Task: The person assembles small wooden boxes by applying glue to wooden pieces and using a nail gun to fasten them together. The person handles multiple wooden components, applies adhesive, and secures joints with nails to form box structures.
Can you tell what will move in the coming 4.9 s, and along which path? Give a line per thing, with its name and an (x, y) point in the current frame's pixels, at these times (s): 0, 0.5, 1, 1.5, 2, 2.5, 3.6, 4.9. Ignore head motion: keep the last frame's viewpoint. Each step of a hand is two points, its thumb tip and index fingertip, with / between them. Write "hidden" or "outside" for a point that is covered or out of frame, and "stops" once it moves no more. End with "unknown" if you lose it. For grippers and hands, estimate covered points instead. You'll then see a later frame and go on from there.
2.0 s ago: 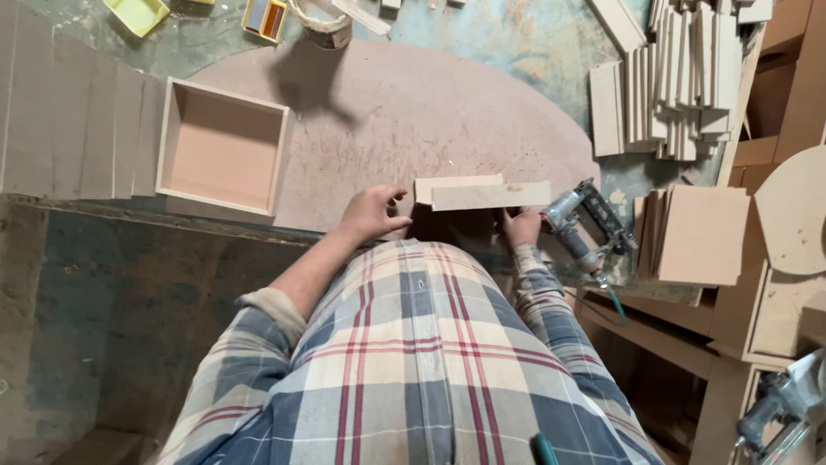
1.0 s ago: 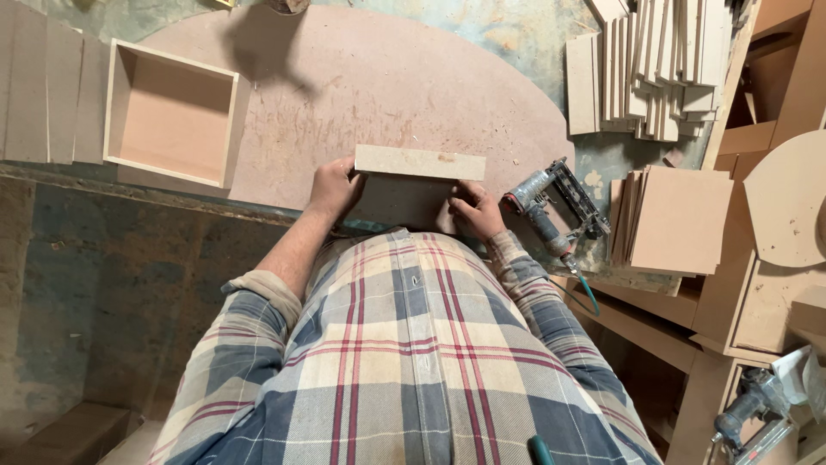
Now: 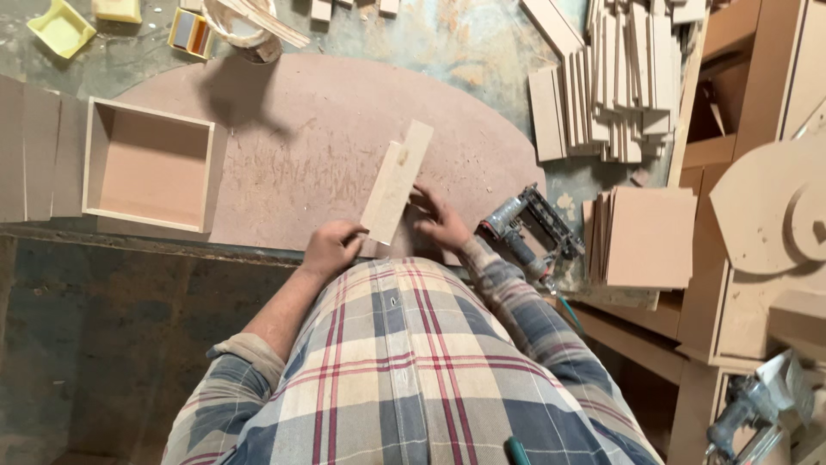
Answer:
wooden box base panel with edge strip: (387, 194) (364, 193) (383, 204) (394, 199) (401, 177) stops
long grooved wooden strip: (398, 182) (371, 174) (376, 231) (385, 239) (409, 164) stops
grooved wooden side piece: hidden hidden hidden (661, 0) outside (560, 111) (501, 194) (498, 170)
grooved wooden side piece: hidden hidden hidden hidden hidden hidden (100, 1) (336, 182)
left hand: (363, 236)/(365, 227) (379, 218)/(379, 209) (334, 229)/(328, 227) (328, 243)/(326, 236) (265, 200)/(260, 188) outside (86, 39)/(91, 46) (343, 186)/(347, 166)
right hand: (416, 228)/(412, 182) (408, 212)/(397, 196) (527, 121)/(546, 99) (635, 46)/(642, 31) (607, 18)/(602, 21) (521, 118)/(522, 119) (494, 190)/(502, 178) (464, 184)/(469, 175)

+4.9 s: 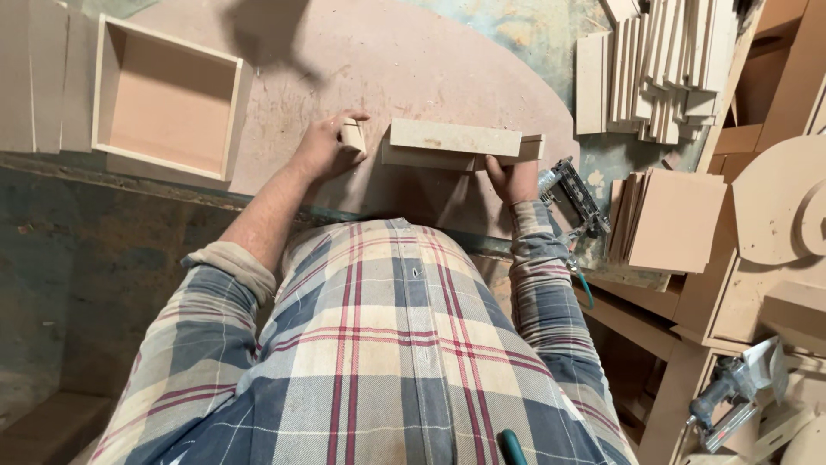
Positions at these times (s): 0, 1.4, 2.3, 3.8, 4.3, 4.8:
pneumatic nail gun: (572, 200) (572, 200) (572, 200) (572, 200) (561, 197) (529, 228)
wooden box base panel with edge strip: (436, 158) (434, 153) (427, 160) (432, 98) (437, 93) (430, 101)
long grooved wooden strip: (456, 137) (448, 131) (439, 140) (466, 81) (474, 85) (460, 95)
grooved wooden side piece: (527, 149) (517, 141) (505, 155) hidden hidden hidden
grooved wooden side piece: (352, 137) (381, 131) (372, 142) hidden hidden hidden
left hand: (360, 142)/(366, 120) (377, 159)/(385, 120) (365, 147)/(369, 121) (432, 167)/(444, 155) (438, 164)/(437, 160) (441, 176)/(436, 171)
right hand: (487, 159)/(494, 150) (471, 164)/(475, 150) (474, 175)/(471, 166) (466, 168)/(465, 152) (529, 218)/(568, 196) (527, 224)/(527, 240)

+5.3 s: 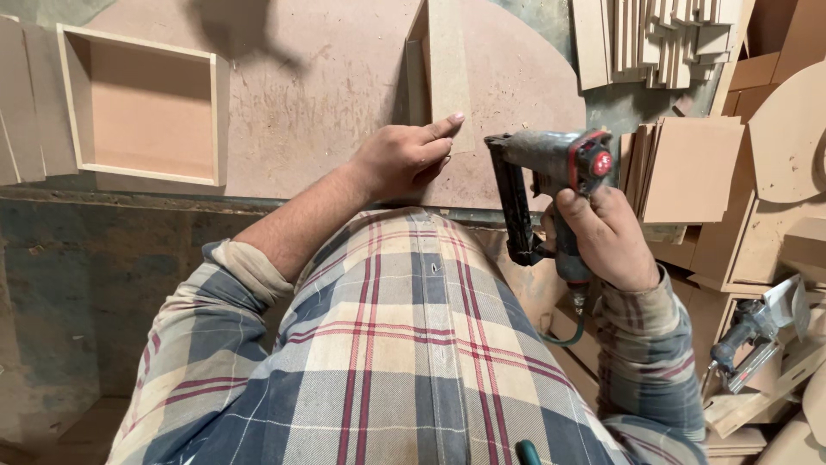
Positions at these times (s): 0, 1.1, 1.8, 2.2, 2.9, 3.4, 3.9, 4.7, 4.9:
pneumatic nail gun: (549, 181) (515, 169) (507, 172) (484, 173) (452, 179) (432, 183) (516, 155) (451, 177) (451, 177)
wooden box base panel with edge strip: (421, 75) (398, 72) (384, 73) (374, 74) (367, 79) (369, 81) (339, 133) (426, 92) (395, 99)
long grooved wooden strip: (449, 67) (422, 69) (407, 69) (397, 69) (391, 74) (393, 79) (340, 92) (455, 113) (455, 113)
grooved wooden side piece: hidden hidden hidden hidden hidden hidden hidden (442, 25) (419, 8)
grooved wooden side piece: hidden hidden hidden hidden hidden hidden hidden (430, 149) (414, 163)
left hand: (440, 155)/(433, 154) (446, 151)/(432, 154) (437, 149)/(439, 146) (438, 149)/(444, 141) (437, 157)/(440, 142) (432, 151)/(446, 119) (417, 168)/(367, 100) (387, 135)/(399, 122) (383, 158)/(377, 118)
right hand: (559, 188)/(548, 194) (546, 171)/(539, 193) (551, 169)/(548, 199) (540, 167)/(538, 192) (533, 167)/(527, 187) (525, 170)/(524, 194) (540, 148)/(557, 156) (461, 147)/(465, 128) (426, 164)/(434, 150)

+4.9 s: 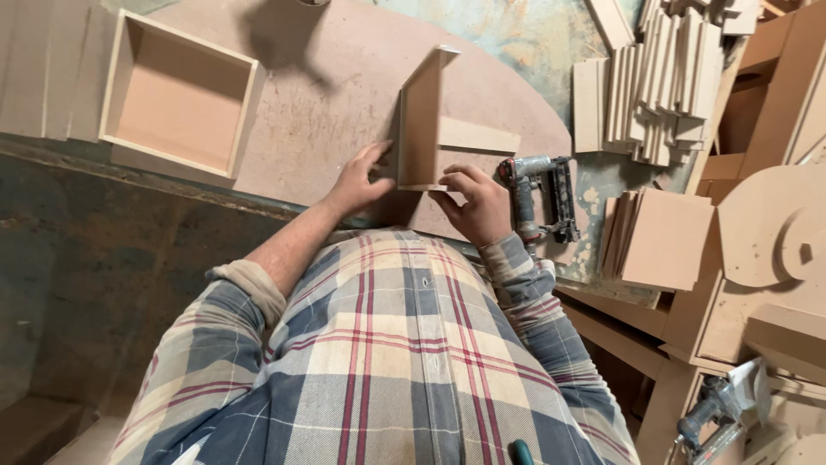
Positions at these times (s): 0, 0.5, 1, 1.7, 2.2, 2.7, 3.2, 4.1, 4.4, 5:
wooden box base panel with edge strip: (421, 127) (404, 116) (389, 100) (389, 100) (401, 110) (403, 111) (391, 107) (388, 99) (394, 106) (401, 111)
long grooved wooden strip: (475, 137) (446, 129) (518, 115) (449, 119) (418, 104) (420, 108) (394, 103) (366, 90) (393, 98) (422, 114)
grooved wooden side piece: (445, 56) (431, 54) (424, 57) (424, 57) hidden hidden hidden hidden hidden hidden
left hand: (388, 182)/(387, 145) (399, 189)/(388, 188) (405, 171)/(405, 158) (447, 161)/(453, 136) (415, 192)/(411, 182) (416, 191)/(410, 185) (414, 185)/(412, 181) (417, 186)/(409, 184) (418, 182)/(410, 185) (411, 181)/(412, 169)
right hand: (432, 191)/(442, 179) (478, 152)/(484, 121) (522, 157)/(505, 140) (487, 167)/(484, 136) (455, 144)/(462, 117) (447, 152)/(460, 127) (442, 151)/(462, 118) (498, 170)/(520, 151) (495, 205)/(530, 182) (430, 184)/(426, 175)

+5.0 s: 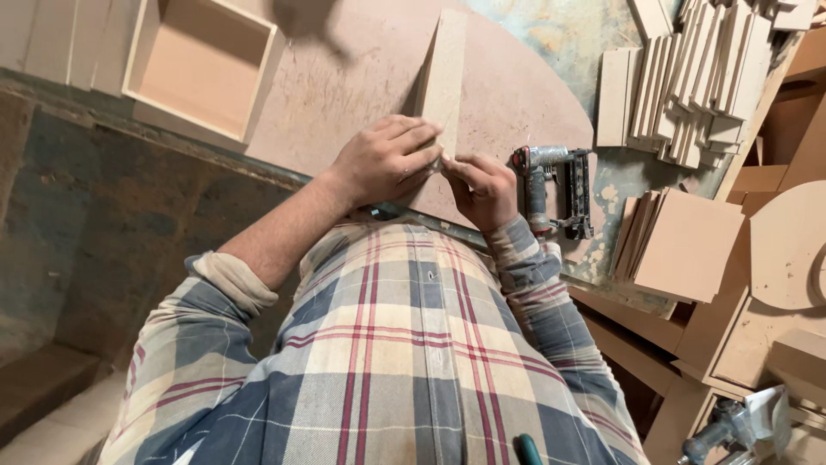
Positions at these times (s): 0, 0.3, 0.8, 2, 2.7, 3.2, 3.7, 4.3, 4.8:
pneumatic nail gun: (552, 187) (552, 187) (552, 187) (552, 187) (527, 209) (543, 215) (529, 213) (523, 208) (519, 208)
wooden box base panel with edge strip: (423, 84) (430, 78) (433, 79) (447, 74) (443, 77) (449, 89) (443, 88) stops
long grooved wooden strip: (444, 88) (453, 88) (456, 92) (461, 90) (462, 88) (466, 97) (469, 99) (474, 98) (478, 98)
left hand: (428, 162)/(430, 149) (432, 159)/(438, 146) (432, 159)/(443, 147) (457, 171)/(447, 149) (455, 171)/(446, 160) (454, 167)/(452, 164) (458, 171)/(451, 166) (454, 172)/(465, 163) (454, 179)/(473, 165)
right hand: (447, 166)/(445, 156) (455, 169)/(453, 163) (463, 194)/(490, 146) (506, 201)/(549, 168) (532, 210)/(520, 222) (569, 225)/(542, 254) (556, 218)/(542, 253) (553, 215)/(541, 249) (557, 212)/(532, 244)

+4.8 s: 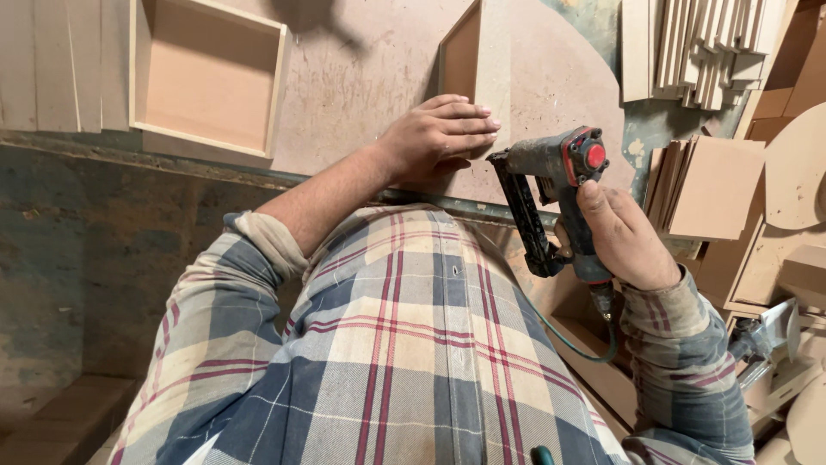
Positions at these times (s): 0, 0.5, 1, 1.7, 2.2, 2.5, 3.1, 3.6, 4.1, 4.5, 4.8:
pneumatic nail gun: (551, 183) (536, 182) (567, 188) (551, 168) (553, 166) (553, 166) (553, 166) (553, 166) (536, 165) (536, 183) (536, 183)
wooden box base panel with edge strip: (458, 65) (455, 66) (452, 65) (450, 106) (426, 97) (423, 89) stops
long grooved wooden strip: (493, 71) (488, 71) (484, 73) (464, 71) (449, 80) (451, 75) (450, 69) (449, 65) (451, 66) (448, 71) (451, 75)
left hand: (474, 159)/(492, 143) (468, 165)/(490, 96) (457, 161)/(484, 102) (425, 106)/(458, 35) (406, 98)/(432, 48) (437, 171)/(440, 130) (439, 161)/(440, 150) (444, 160)/(439, 149) (443, 156)/(438, 153) stops
right hand: (589, 183)/(564, 218) (577, 178)/(550, 217) (601, 189)/(578, 214) (497, 175)/(529, 138) (452, 168)/(467, 121) (456, 167)/(467, 130) (454, 162)/(460, 141) (479, 160)/(487, 135) (523, 177)/(545, 162) (543, 178)/(536, 197) (551, 184)/(546, 210)

